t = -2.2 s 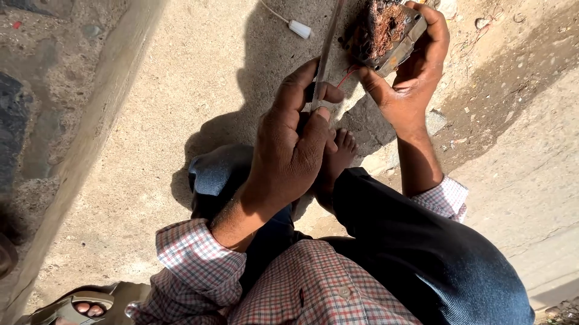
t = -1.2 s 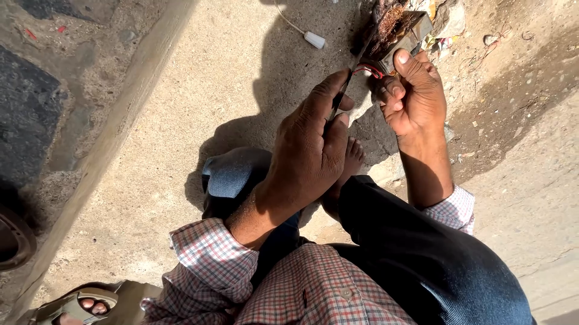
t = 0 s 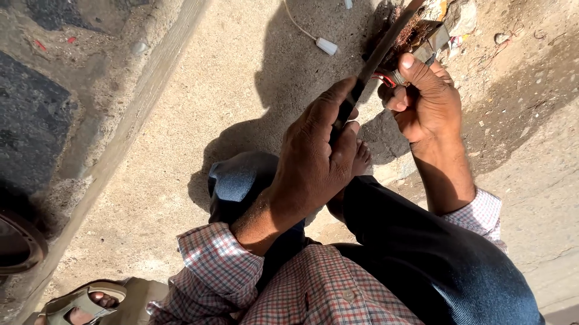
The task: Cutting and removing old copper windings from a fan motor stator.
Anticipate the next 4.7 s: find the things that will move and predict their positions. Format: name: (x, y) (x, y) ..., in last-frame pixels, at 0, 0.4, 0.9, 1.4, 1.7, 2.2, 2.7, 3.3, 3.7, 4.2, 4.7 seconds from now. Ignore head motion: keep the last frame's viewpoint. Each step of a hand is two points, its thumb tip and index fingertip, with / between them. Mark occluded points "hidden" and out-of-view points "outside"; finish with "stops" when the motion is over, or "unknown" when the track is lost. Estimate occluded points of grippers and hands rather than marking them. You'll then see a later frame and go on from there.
fan motor stator with burnt copper windings: (409, 41) (410, 49) (402, 45) (399, 42) (403, 54) (386, 84) (377, 84) (379, 84) (381, 83) (359, 112) (361, 114)
orange and silver hacksaw blade: (377, 56) (379, 55) (396, 63) (388, 58) (379, 46) (392, 52) (379, 53) (309, 31) (308, 37) (326, 29) (329, 27)
left hand: (355, 126)/(350, 77) (352, 125)/(352, 84) (373, 142)/(366, 82) (362, 132)/(360, 82) (353, 123)/(363, 72) (357, 121)/(370, 73) (347, 121)/(353, 71) (276, 102)/(274, 60) (302, 110)/(290, 69) (317, 106)/(310, 68) (317, 108)/(310, 71)
right hand: (411, 58)/(406, 65) (410, 65)/(420, 68) (422, 53)/(417, 64) (415, 44)/(415, 59) (394, 81)/(395, 92) (360, 108)/(368, 96) (365, 121)/(386, 99) (387, 112)/(427, 77) (358, 116)/(410, 61) (353, 143)/(391, 86) (381, 44)/(388, 33)

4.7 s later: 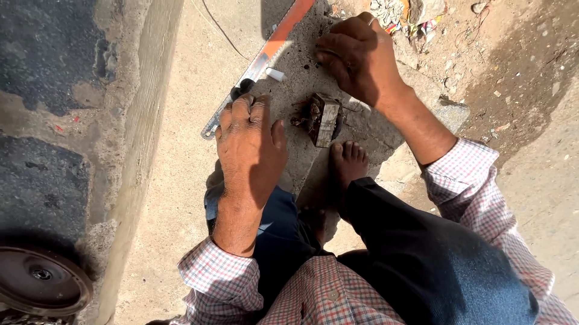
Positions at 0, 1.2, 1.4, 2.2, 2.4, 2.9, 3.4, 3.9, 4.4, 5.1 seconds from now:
fan motor stator with burnt copper windings: (319, 119) (319, 119) (319, 119) (325, 70) (330, 83) (343, 50) (367, 54) (367, 54) (367, 54) (341, 55)
orange and silver hacksaw blade: (265, 57) (262, 64) (256, 64) (237, 69) (277, 72) (304, 66) (328, 67) (378, 92) (352, 142) (317, 89)
left hand: (278, 125)/(262, 97) (277, 122)/(260, 96) (245, 129)/(224, 100) (223, 134)/(217, 119) (258, 138)/(254, 117) (307, 141)/(288, 102) (311, 136)/(300, 96) (328, 194)/(348, 173) (281, 95)/(300, 79) (305, 154)/(284, 115)
right hand: (324, 53)/(327, 41) (348, 54)/(353, 50) (341, 82)/(348, 69) (316, 118)/(336, 64) (309, 115)/(345, 49) (322, 90)/(356, 18) (420, 22)/outside (408, 72)/(366, 95) (350, 106)/(331, 141) (333, 81)/(350, 26)

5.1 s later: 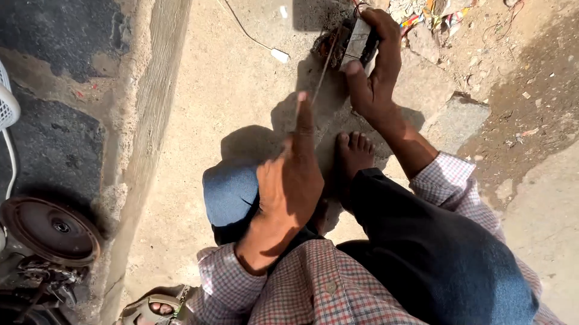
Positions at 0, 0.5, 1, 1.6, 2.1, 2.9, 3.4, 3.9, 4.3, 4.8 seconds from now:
fan motor stator with burnt copper windings: (350, 45) (359, 42) (351, 40) (357, 54) (349, 53) (349, 49) (343, 52) (351, 51) (331, 56) (337, 54)
orange and silver hacksaw blade: (321, 79) (351, 53) (353, 54) (356, 56) (349, 51) (344, 59) (336, 60) (353, 39) (333, 43) (336, 62)
left hand: (305, 145)/(284, 104) (332, 114)/(333, 76) (341, 91)/(344, 48) (348, 128)/(339, 85) (330, 119)/(343, 85) (321, 144)/(320, 110) (327, 127)/(322, 92) (318, 121)/(322, 84) (323, 117)/(331, 80) (320, 138)/(318, 105)
right hand: (339, 72)/(361, 15) (369, 53)/(381, 13) (367, 58)/(385, 15) (367, 68)/(370, 29) (365, 63)/(371, 23) (360, 69)/(363, 30) (362, 55)/(368, 15) (359, 69)/(358, 29) (352, 63)/(355, 23) (353, 68)/(352, 28)

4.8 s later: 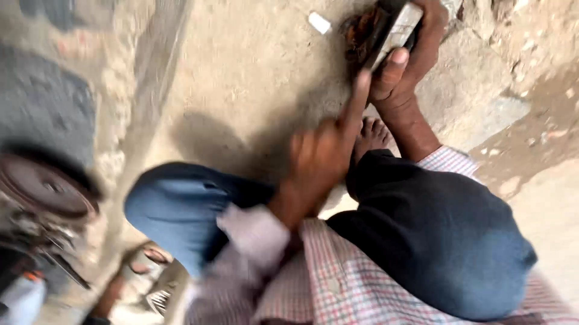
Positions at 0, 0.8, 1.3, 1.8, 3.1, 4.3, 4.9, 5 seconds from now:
fan motor stator with burnt copper windings: (385, 33) (379, 26) (375, 37) (389, 34) (384, 35) (383, 32) (380, 28) (362, 32)
orange and silver hacksaw blade: (380, 43) (367, 51) (381, 25) (377, 54) (389, 28) (393, 5) (394, 9) (367, 29)
left hand: (337, 129)/(346, 93) (329, 127)/(336, 91) (342, 107)/(356, 73) (329, 138)/(344, 112) (358, 112)/(356, 71) (360, 120)/(351, 74) (346, 122)/(340, 80) (342, 125)/(341, 81)
right hand: (401, 58)/(412, 1) (399, 42)/outside (388, 53)/outside (406, 63)/(419, 4) (395, 56)/outside (393, 49)/(399, 2) (391, 49)/outside (388, 45)/outside

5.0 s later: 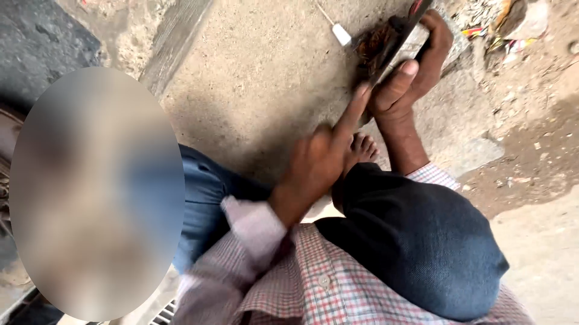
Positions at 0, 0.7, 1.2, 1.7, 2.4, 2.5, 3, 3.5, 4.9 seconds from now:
fan motor stator with burnt copper windings: (392, 47) (401, 47) (397, 50) (395, 51) (406, 45) (383, 54) (391, 46) (373, 48) (375, 44)
orange and silver hacksaw blade: (396, 45) (389, 66) (410, 35) (391, 57) (412, 36) (385, 54) (395, 37) (364, 70) (391, 11)
left hand: (354, 134)/(364, 90) (347, 145)/(358, 108) (368, 149)/(372, 85) (351, 147)/(361, 104) (353, 130)/(363, 87) (356, 137)/(369, 93) (350, 130)/(353, 91) (368, 124)/(368, 63) (342, 133)/(341, 92)
right hand: (416, 62)/(433, 17) (417, 70)/(434, 15) (410, 64)/(431, 17) (416, 67)/(432, 19) (413, 68)/(435, 16) (413, 65)/(433, 14) (396, 68)/(408, 23) (397, 63)/(407, 19) (386, 64)/(399, 14)

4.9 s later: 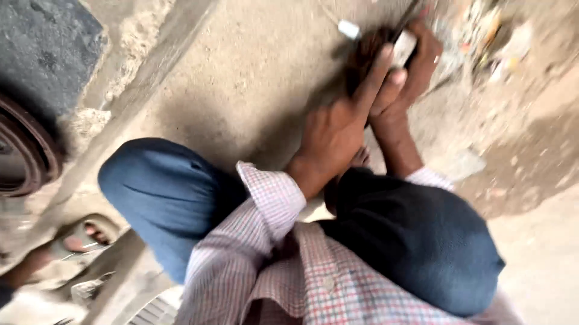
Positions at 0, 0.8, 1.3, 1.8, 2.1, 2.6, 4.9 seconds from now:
fan motor stator with burnt copper windings: (387, 51) (388, 57) (390, 50) (382, 44) (383, 47) (378, 53) outside
orange and silver hacksaw blade: (403, 23) (369, 84) (397, 41) (387, 43) (391, 39) (355, 92) hidden
left hand: (347, 136)/(351, 95) (348, 151)/(347, 112) (350, 118)/(362, 73) (350, 127)/(354, 82) (345, 125)/(354, 82) (325, 141)/(336, 109) outside
right hand: (398, 70)/(409, 26) (411, 69)/(419, 25) (410, 66)/(420, 19) (403, 68)/(412, 24) (403, 70)/(411, 22) (407, 63)/(419, 14) outside

